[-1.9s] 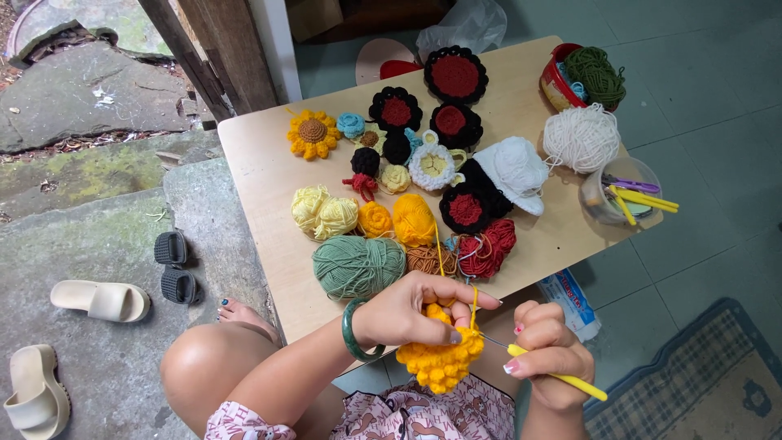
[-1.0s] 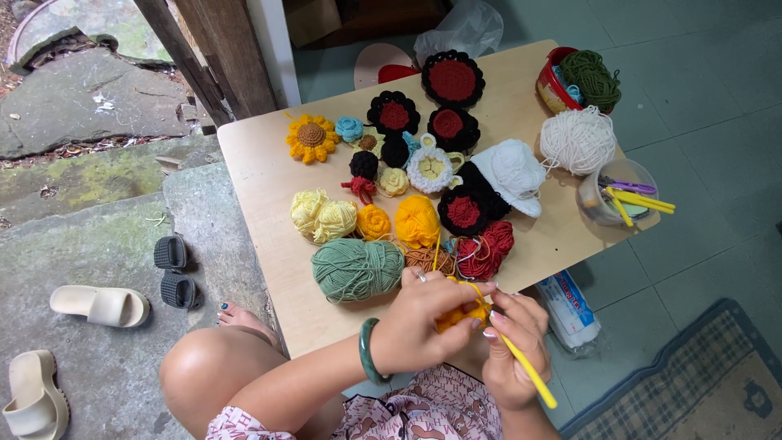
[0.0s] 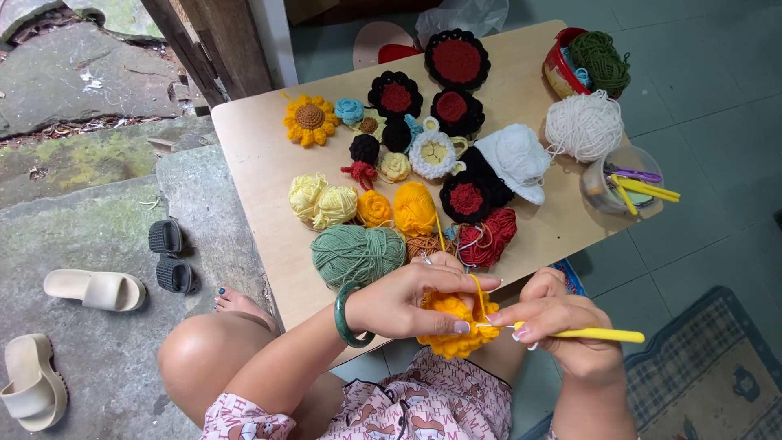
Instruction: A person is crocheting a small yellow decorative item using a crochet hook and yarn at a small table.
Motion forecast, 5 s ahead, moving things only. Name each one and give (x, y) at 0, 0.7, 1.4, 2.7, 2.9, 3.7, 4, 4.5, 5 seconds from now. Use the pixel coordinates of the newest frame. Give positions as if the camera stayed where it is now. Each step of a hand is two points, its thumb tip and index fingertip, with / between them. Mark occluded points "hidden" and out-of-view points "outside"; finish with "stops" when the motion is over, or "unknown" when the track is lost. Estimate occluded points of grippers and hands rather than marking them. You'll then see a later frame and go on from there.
yellow crochet hook: (574, 332) (540, 374) (512, 361) (541, 369) (532, 371) (544, 356) (553, 357) (564, 340) (511, 373)
yellow bobbled crochet piece: (457, 325) (467, 297) (486, 308) (462, 332) (468, 322) (454, 336) (446, 328) (442, 344) (472, 324)
left hand: (460, 328)/(494, 288) (454, 309)/(491, 277) (474, 324)/(489, 284) (465, 332)/(472, 310) (474, 327)/(483, 294) (472, 337)/(494, 272) (461, 321)/(486, 267) (458, 329)/(491, 301) (487, 329)/(502, 296)
right hand: (529, 343)/(522, 344) (499, 343)/(488, 334) (489, 323)/(484, 337) (488, 341)/(495, 339) (486, 334)/(489, 334) (505, 346)/(501, 347) (511, 339)/(510, 349) (519, 341)/(527, 346) (483, 322)/(493, 340)

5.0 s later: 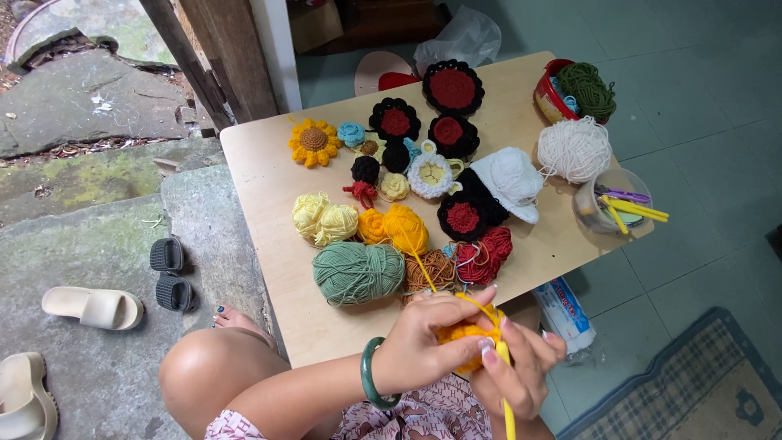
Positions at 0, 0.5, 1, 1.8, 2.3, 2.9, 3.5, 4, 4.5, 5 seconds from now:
yellow crochet hook: (506, 389) (548, 389) (549, 354) (553, 367) (548, 379) (508, 404) (540, 397) (558, 398) (559, 389) (539, 398)
yellow bobbled crochet piece: (467, 340) (438, 355) (440, 361) (450, 340) (461, 324) (464, 312) (461, 314) (465, 317) (473, 320) (478, 311)
left hand: (482, 344)/(495, 311) (453, 345)/(486, 306) (453, 352)/(490, 322) (431, 340)/(486, 324) (437, 343)/(485, 336) (452, 336)/(490, 314) (445, 332)/(483, 315) (454, 336)/(485, 316) (449, 335)/(467, 325) (466, 338)/(489, 316)
right hand: (478, 338)/(487, 356) (511, 376)/(509, 379) (519, 363)/(523, 363) (504, 363)/(500, 369) (496, 373)/(490, 371) (486, 367)/(477, 368) (501, 382)/(490, 369) (504, 369)/(503, 371) (507, 370)/(503, 372) (502, 386)/(491, 372)

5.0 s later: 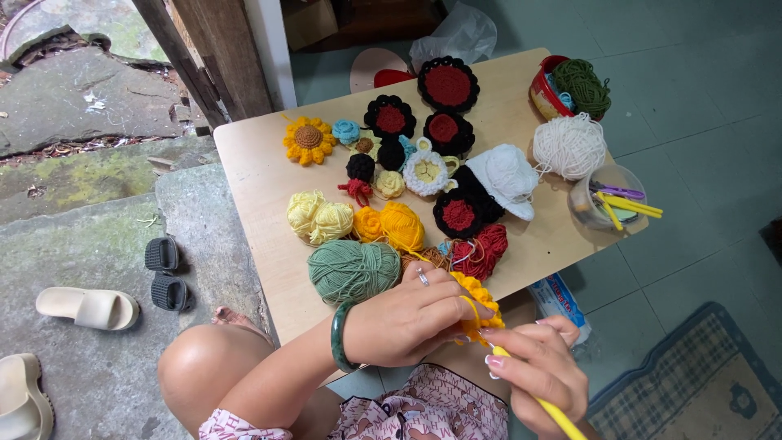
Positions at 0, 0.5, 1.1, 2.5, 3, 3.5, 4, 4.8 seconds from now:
yellow crochet hook: (535, 394) (511, 393) (508, 382) (558, 348) (548, 343) (541, 356) (543, 358) (541, 309)
yellow bobbled crochet piece: (474, 308) (472, 315) (470, 310) (447, 337) (442, 340) (429, 354) (424, 361) (455, 331)
left hand: (462, 336)/(485, 313) (468, 331)/(483, 291) (471, 332)/(468, 282) (444, 330)/(475, 294) (462, 344)/(480, 290) (443, 353)/(478, 296) (438, 359)/(481, 313) (465, 324)/(458, 302)
right hand: (498, 383)/(487, 368) (489, 355)/(485, 358) (480, 338)/(480, 341) (525, 348)/(518, 341) (512, 343)/(516, 333) (504, 362)/(505, 366) (515, 369)/(507, 374) (517, 314)/(517, 308)

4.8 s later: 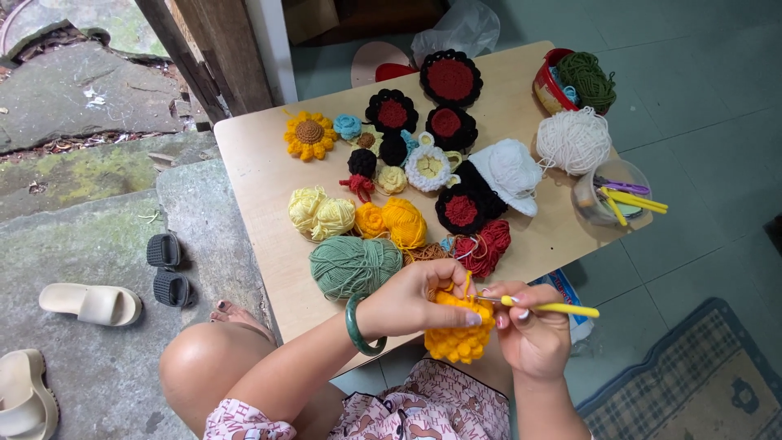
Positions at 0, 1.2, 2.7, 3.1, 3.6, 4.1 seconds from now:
yellow crochet hook: (545, 306) (480, 203) (489, 369) (482, 414) (470, 385) (451, 293)
yellow bobbled crochet piece: (458, 328) (461, 265) (440, 300) (439, 305) (440, 302) (414, 292)
left hand: (467, 321)/(461, 298) (445, 249)/(439, 252) (417, 305)/(418, 310) (435, 351)/(425, 355) (423, 331)/(421, 338) (393, 282)/(391, 280)
right hand: (520, 310)/(521, 305) (435, 282)/(462, 265) (427, 349)/(478, 302) (455, 332)/(452, 326) (456, 339)/(448, 329) (442, 332)/(463, 280)

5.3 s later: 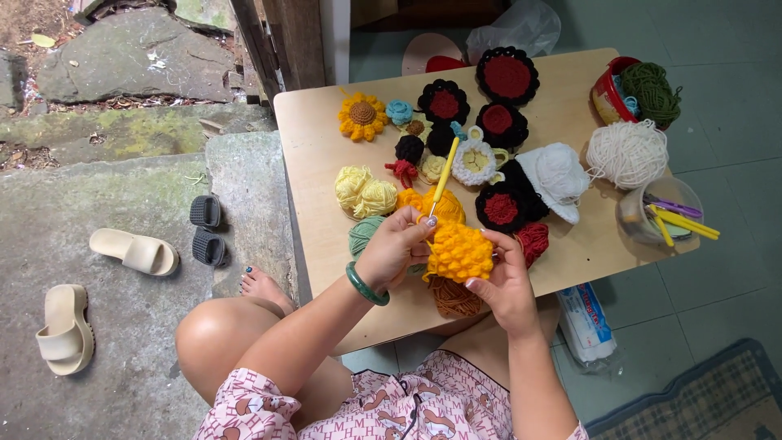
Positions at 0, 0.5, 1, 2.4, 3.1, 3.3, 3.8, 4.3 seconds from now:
yellow crochet hook: (446, 174) (490, 199) (484, 191) (496, 183) (541, 301) (540, 282) (552, 272) (548, 254)
yellow bobbled crochet piece: (459, 253) (466, 260) (459, 261) (469, 194) (473, 284) (463, 275) (464, 248) (445, 253)
left hand: (431, 218)/(421, 226) (445, 238)/(440, 244) (448, 237)/(440, 242) (438, 197)/(425, 190) (488, 252)/(484, 254) (484, 239)/(479, 241) (479, 233)/(475, 237) (460, 227)/(450, 223)
right hand: (464, 282)/(485, 233) (476, 279)/(486, 234) (475, 280)/(483, 233) (467, 356)/(464, 353) (499, 277)/(490, 242) (492, 268)/(488, 267) (481, 244)/(485, 247) (485, 249)/(491, 235)

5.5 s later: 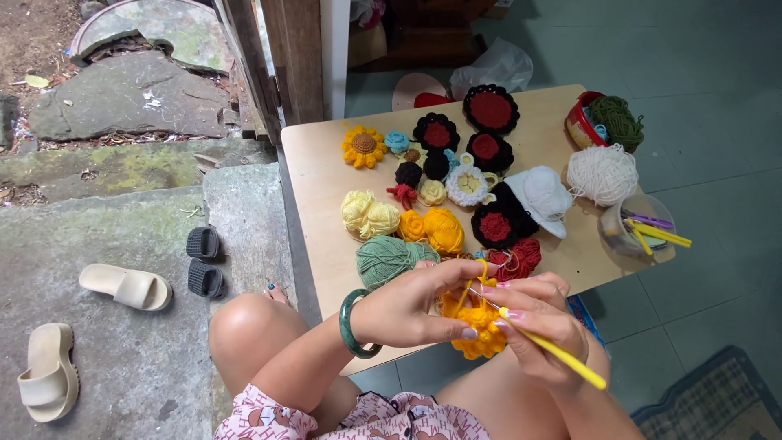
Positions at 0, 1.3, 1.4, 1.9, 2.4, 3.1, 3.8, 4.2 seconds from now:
yellow crochet hook: (546, 346) (570, 291) (567, 289) (567, 291) (570, 298) (573, 301) (579, 300) (581, 300)
left hand: (465, 333)/(484, 273) (473, 287)/(477, 276) (472, 291)/(478, 270) (470, 290)/(479, 276) (459, 304)/(476, 278) (442, 304)/(455, 306) (483, 326)/(508, 296) (482, 309)/(508, 294)
right hand: (500, 325)/(509, 319) (531, 302)/(538, 288) (531, 299)/(540, 285) (531, 305)/(537, 291) (532, 314)/(538, 302) (534, 315)/(543, 306) (539, 314)/(547, 304) (539, 310)/(546, 300)

